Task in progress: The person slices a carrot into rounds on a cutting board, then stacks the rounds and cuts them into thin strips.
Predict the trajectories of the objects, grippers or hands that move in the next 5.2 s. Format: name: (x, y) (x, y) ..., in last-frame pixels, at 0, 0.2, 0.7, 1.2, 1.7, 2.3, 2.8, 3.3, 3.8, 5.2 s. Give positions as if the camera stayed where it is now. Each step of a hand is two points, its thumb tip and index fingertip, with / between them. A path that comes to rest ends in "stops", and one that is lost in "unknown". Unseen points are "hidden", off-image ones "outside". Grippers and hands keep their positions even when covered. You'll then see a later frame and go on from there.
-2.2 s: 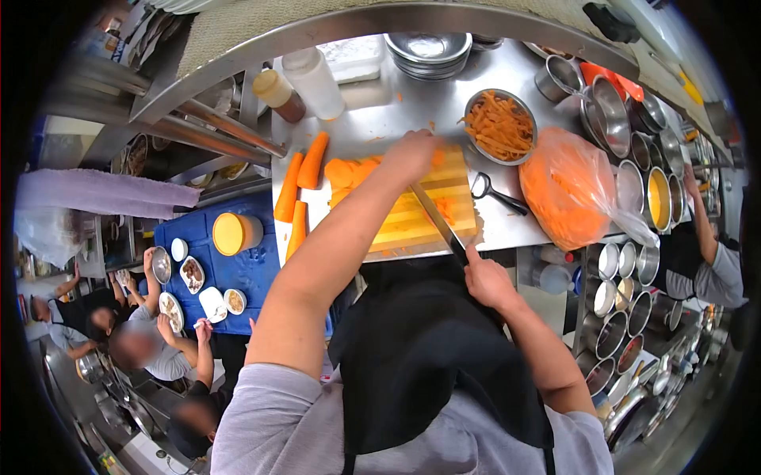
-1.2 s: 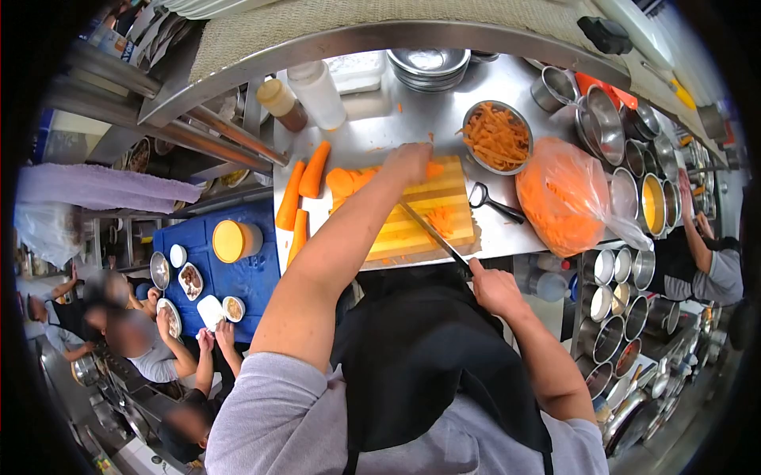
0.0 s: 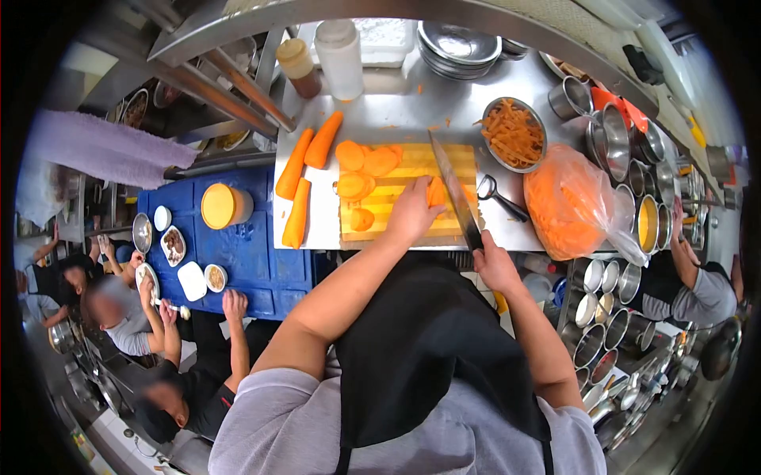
left hand: (441, 209)/(427, 178) (427, 219)/(415, 181) (442, 198)/(433, 164) (431, 201)/(425, 184) (421, 212)/(425, 182) (423, 212)/(427, 185) (429, 214)/(434, 193) (436, 208)/(442, 196) stops

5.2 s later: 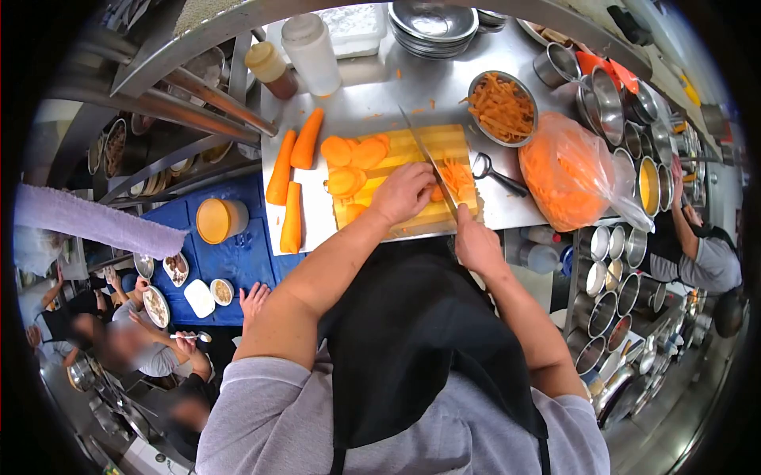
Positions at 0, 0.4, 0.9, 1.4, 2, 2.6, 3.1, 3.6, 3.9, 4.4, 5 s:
long kitchen knife: (442, 186) (442, 181) (441, 183) (432, 182) (429, 177) (433, 183) (434, 185) (433, 183) (429, 184) (431, 182) (428, 176)
left hand: (427, 192)/(431, 184) (429, 192)/(430, 184) (425, 190)/(428, 184) (425, 190)/(428, 184) (424, 187)/(426, 181) (422, 187)/(426, 182) (421, 185)/(425, 181) (420, 184)/(424, 180) (420, 184)/(423, 181) (416, 181)/(419, 177) (412, 179)/(415, 175)
right hand: (467, 234)/(466, 222) (469, 237)/(467, 222) (470, 238)/(470, 226) (460, 234)/(460, 221) (454, 234)/(455, 223) (457, 232)/(456, 217) (459, 239)/(459, 226) (456, 233)/(458, 221) (448, 232)/(451, 221) (457, 228)/(456, 216) (451, 227)/(454, 215)

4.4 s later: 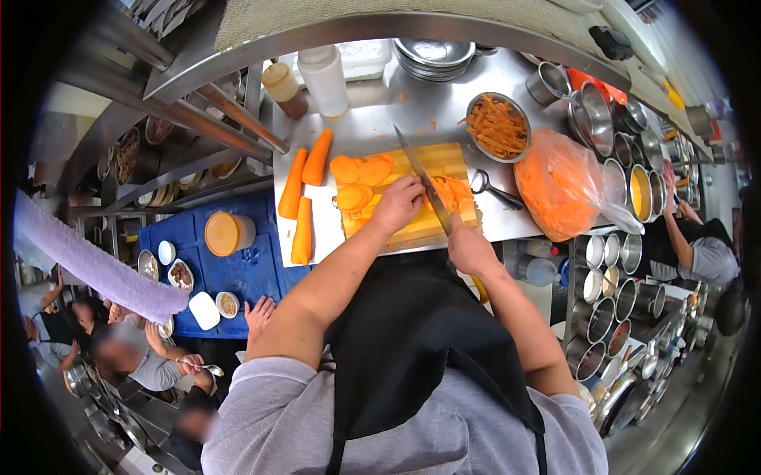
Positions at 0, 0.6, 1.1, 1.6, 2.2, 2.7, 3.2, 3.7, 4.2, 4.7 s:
long kitchen knife: (434, 197) (431, 191) (435, 195) (435, 197) (440, 206) (429, 199) (419, 189) (415, 189) (411, 194) (413, 198)
stack of carrot rounds: (376, 170) (376, 170) (382, 166) (406, 185) (417, 206) stops
left hand: (419, 196)/(422, 192) (416, 194)/(419, 191) (379, 166)/(383, 152) (409, 189)/(400, 165) (412, 213)/(392, 183) (412, 215)/(407, 189) (412, 209)/(413, 204) (411, 210)/(412, 205) (406, 209)/(407, 206) (403, 208)/(405, 205)
right hand: (458, 239)/(457, 228) (452, 238)/(455, 227) (458, 242)/(462, 230) (456, 242)/(460, 232) (464, 238)/(463, 226) (458, 236)/(456, 221) (451, 234)/(449, 216) (446, 237)/(445, 223) stops

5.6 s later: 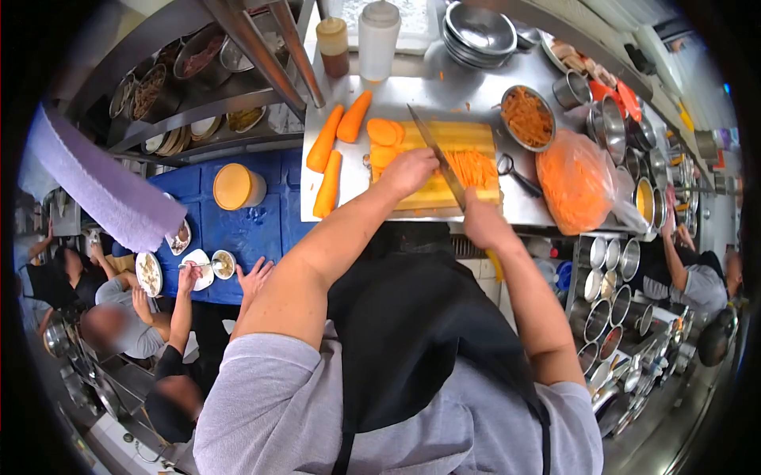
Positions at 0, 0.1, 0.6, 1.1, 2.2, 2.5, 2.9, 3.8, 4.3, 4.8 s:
long kitchen knife: (447, 171) (445, 175) (443, 176) (450, 185) (463, 178) (461, 180) (459, 184) (463, 182) (461, 178) (456, 168)
stack of carrot rounds: (383, 132) (383, 132) (387, 130) (388, 131) (386, 131) (427, 123) (425, 160) (443, 175) stops
left hand: (432, 170)/(431, 170) (431, 170)/(431, 169) (387, 129)/(402, 116) (381, 135)/(397, 119) (383, 146)/(387, 120) (427, 137)/(417, 115) (433, 161)/(419, 143) (437, 184)/(442, 163) (443, 179)/(444, 172) (441, 180)/(442, 175)
right hand: (471, 218)/(471, 206) (467, 222)/(467, 210) (466, 221)/(468, 211) (470, 226)/(475, 217) (474, 226)/(480, 213) (472, 228)/(479, 213) (474, 228)/(478, 219) (488, 228)/(487, 216) (488, 226)/(487, 211) (484, 214)/(483, 200)

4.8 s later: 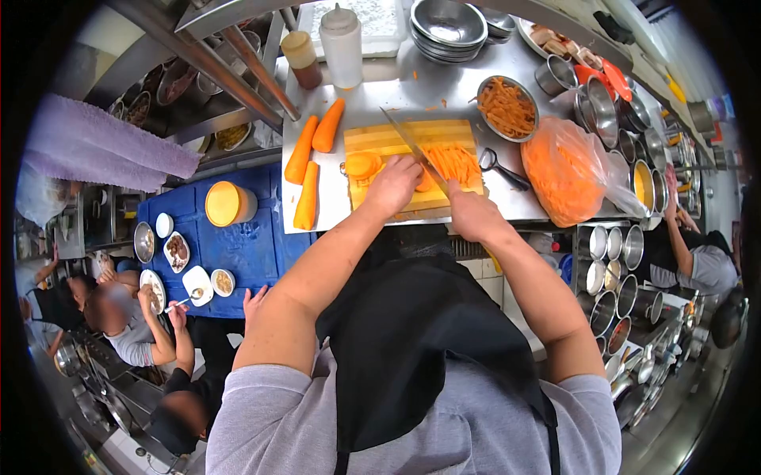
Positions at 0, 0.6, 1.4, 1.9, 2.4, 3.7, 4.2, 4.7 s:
long kitchen knife: (429, 167) (421, 156) (424, 170) (423, 167) (418, 164) (434, 149) (447, 141) (478, 144)
left hand: (418, 181)/(418, 176) (417, 181)/(418, 176) (414, 183)/(417, 176) (414, 184)/(417, 175) (414, 184)/(417, 175) (423, 182)/(419, 170) (412, 161)/(409, 149) (420, 165)/(426, 149)
right hand: (463, 212)/(461, 197) (456, 199)/(452, 186) (457, 215)/(453, 200) (459, 207)/(454, 194) (452, 207)/(448, 192) (456, 190)/(451, 170) (469, 186)/(470, 169) (490, 175)/(496, 154)

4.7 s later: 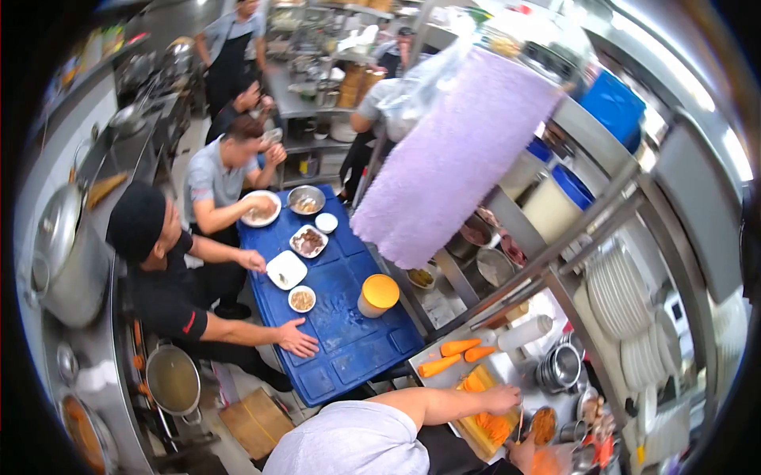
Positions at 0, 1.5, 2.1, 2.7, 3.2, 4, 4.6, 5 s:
long kitchen knife: (521, 427) (526, 466) (497, 428) (499, 413) (500, 411) (492, 409) (496, 407) (490, 408)
left hand: (505, 410)/(514, 406) (506, 405)/(515, 400) (482, 415)/(489, 412) stops
right hand: (509, 445)/(523, 438) outside (485, 457)/(489, 456) (488, 446)/(493, 440) (489, 442)/(494, 436) (477, 443)/(482, 437) (487, 441)/(491, 434) (476, 442)/(481, 436)

